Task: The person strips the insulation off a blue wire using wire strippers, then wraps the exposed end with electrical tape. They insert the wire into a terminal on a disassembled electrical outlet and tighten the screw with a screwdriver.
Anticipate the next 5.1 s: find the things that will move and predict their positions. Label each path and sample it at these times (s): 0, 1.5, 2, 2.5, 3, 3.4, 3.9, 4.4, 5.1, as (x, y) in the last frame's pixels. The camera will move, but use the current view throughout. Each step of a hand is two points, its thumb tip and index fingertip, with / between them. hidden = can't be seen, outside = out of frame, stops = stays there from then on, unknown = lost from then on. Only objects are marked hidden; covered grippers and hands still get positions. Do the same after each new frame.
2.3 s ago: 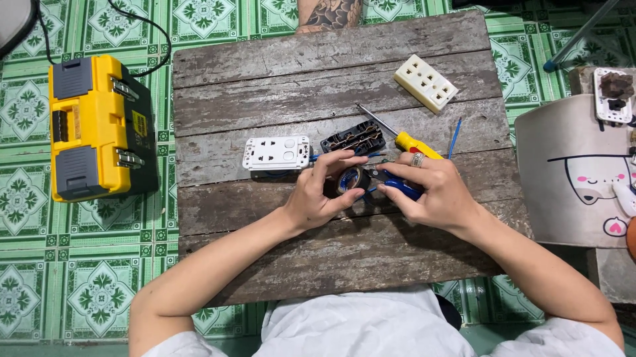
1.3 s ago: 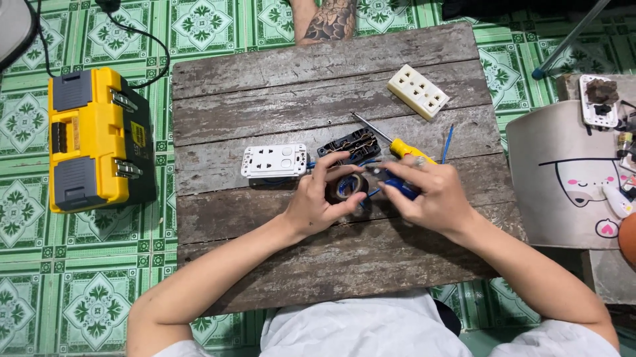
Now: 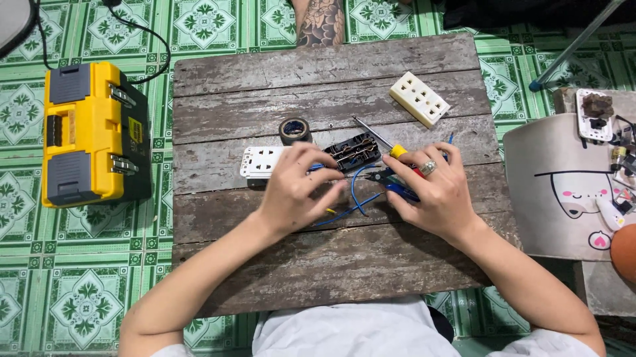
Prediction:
blue-handled wire cutters: (396, 181) (382, 195) (367, 213) (373, 214) stops
small metal screw: (330, 127) (330, 127) (330, 127) (330, 127) (330, 127) (330, 127) (330, 127) (337, 152) (349, 192)
left hand: (343, 176)/(338, 174) (353, 188)/(351, 187) (354, 190)/(353, 192) (362, 204)/(361, 202) (343, 183)/(342, 180) (311, 157)/(312, 153) (322, 130)/(326, 121) (329, 121)/(326, 120) (345, 196)/(350, 187)
right hand: (385, 185)/(384, 160) (376, 193)/(372, 174) (354, 227)/(363, 193) (370, 205)/(370, 205) (382, 192)/(385, 191) (405, 162)/(405, 165) (401, 166)/(401, 167) (406, 162)/(410, 145) (372, 193)/(378, 175)

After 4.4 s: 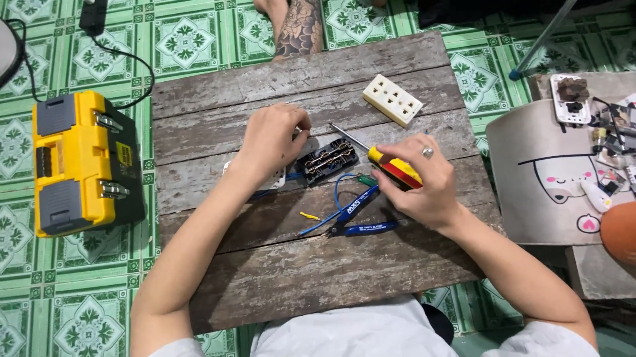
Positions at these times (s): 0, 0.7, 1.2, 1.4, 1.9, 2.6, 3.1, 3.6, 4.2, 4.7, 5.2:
small metal screw: (311, 161) (323, 199) (331, 207) (331, 209) (330, 217) (333, 217) (334, 207) (333, 205) (333, 205) (330, 210) (327, 213)
left hand: (304, 132)/(301, 131) (321, 204)/(325, 194) (328, 214)/(329, 200) (328, 215)/(329, 202) (327, 220)/(330, 211) (330, 216)/(331, 213) (330, 209)/(334, 205) (329, 205)/(332, 201) (331, 206)/(333, 201) (328, 209)/(331, 205) (325, 210)/(327, 205)
right hand: (376, 165)/(376, 149) (346, 198)/(348, 180) (337, 203)/(346, 186) (341, 206)/(347, 194) (339, 214)/(339, 204) (334, 214)/(342, 204) (337, 206)/(344, 184) (335, 205)/(345, 187) (337, 204)/(340, 185) (334, 212)/(340, 199) (336, 212)/(338, 196)

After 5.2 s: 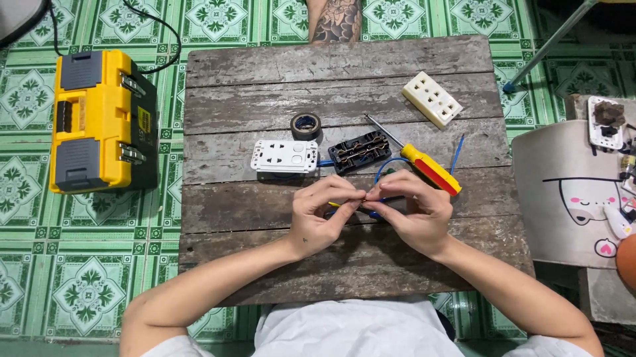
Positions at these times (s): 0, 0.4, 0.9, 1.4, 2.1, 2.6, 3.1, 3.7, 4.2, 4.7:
small metal screw: (363, 200) (363, 200) (364, 201) (376, 198) hidden hidden hidden hidden hidden hidden
left hand: (360, 197)/(365, 192) (363, 200)/(364, 196) (361, 194)/(358, 194) (364, 194)/(366, 195) (368, 203)/(368, 202) (369, 207)/(369, 209) (367, 209)/(364, 213) (365, 205)/(365, 203) (366, 199)/(368, 200) (371, 207)/(368, 207)
right hand: (369, 201)/(377, 185) (370, 201)/(376, 188) (370, 200)/(378, 201) (385, 190)/(396, 182) (374, 207)/(381, 203) (374, 212)/(382, 209) (373, 211)/(379, 206) (372, 211)/(382, 197) (370, 203)/(381, 195) (373, 206)/(382, 199)

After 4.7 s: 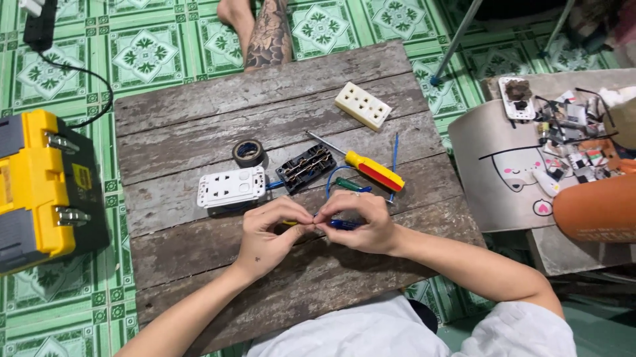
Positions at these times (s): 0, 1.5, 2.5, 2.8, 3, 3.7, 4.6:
left hand: (316, 222)/(312, 224) (306, 217)/(304, 216) (297, 216)/(302, 205) (301, 216)/(305, 210) (300, 213)/(303, 207) (301, 211)/(309, 210) (316, 223)/(319, 211)
right hand: (317, 221)/(321, 213) (314, 217)/(320, 203) (319, 211)/(326, 188) (319, 210)/(326, 185) (320, 209)/(327, 185) (324, 210)/(330, 185) (325, 217)/(330, 192)

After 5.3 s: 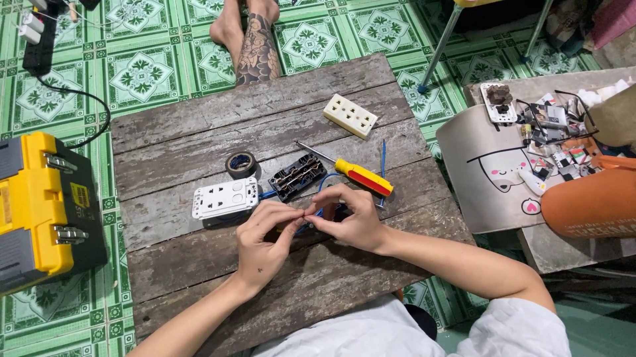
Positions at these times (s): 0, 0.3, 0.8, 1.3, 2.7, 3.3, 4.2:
left hand: (300, 214)/(303, 211) (300, 215)/(301, 215) (302, 217)/(302, 219) (301, 225)/(303, 217) (304, 228)/(296, 228) (306, 233)/(293, 233) (301, 229)/(298, 230)
right hand: (309, 214)/(312, 200) (308, 217)/(312, 205) (309, 219)/(315, 211) (309, 223)/(316, 203) (312, 227)/(315, 205) (316, 221)/(311, 210) (296, 226)/(297, 230)

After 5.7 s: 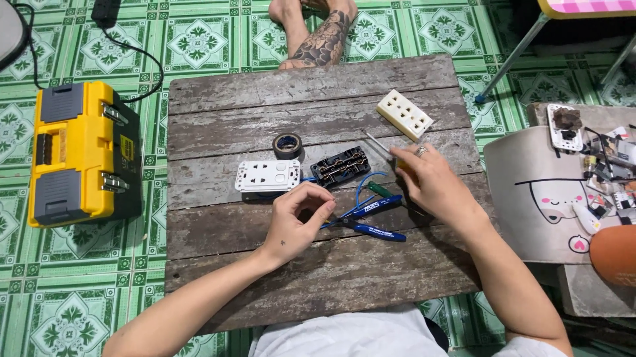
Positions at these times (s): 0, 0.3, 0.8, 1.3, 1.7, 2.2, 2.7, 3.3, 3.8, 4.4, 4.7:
yellow and red screwdriver: (401, 163) (411, 154) (418, 184) (404, 192) (403, 193) (398, 192) (399, 198) (410, 189) (405, 179) stops
left hand: (334, 203)/(333, 203) (334, 202)/(333, 201) (337, 205)/(333, 202) (332, 206)/(337, 199) (331, 206)/(336, 199) (329, 205)/(335, 199) (328, 206)/(332, 199) (333, 209)/(332, 173) (334, 210)/(335, 181) (342, 180)/(340, 182) (346, 171)/(340, 173)
right hand: (405, 173)/(397, 154) (422, 170)/(407, 158) (395, 172)/(392, 167) (384, 189)/(382, 197) (382, 190)/(380, 198) (380, 190)/(377, 197) (380, 194)/(371, 197) (390, 175)/(388, 173) (401, 173)/(400, 168) (396, 174)/(400, 165) (395, 175)/(400, 166)

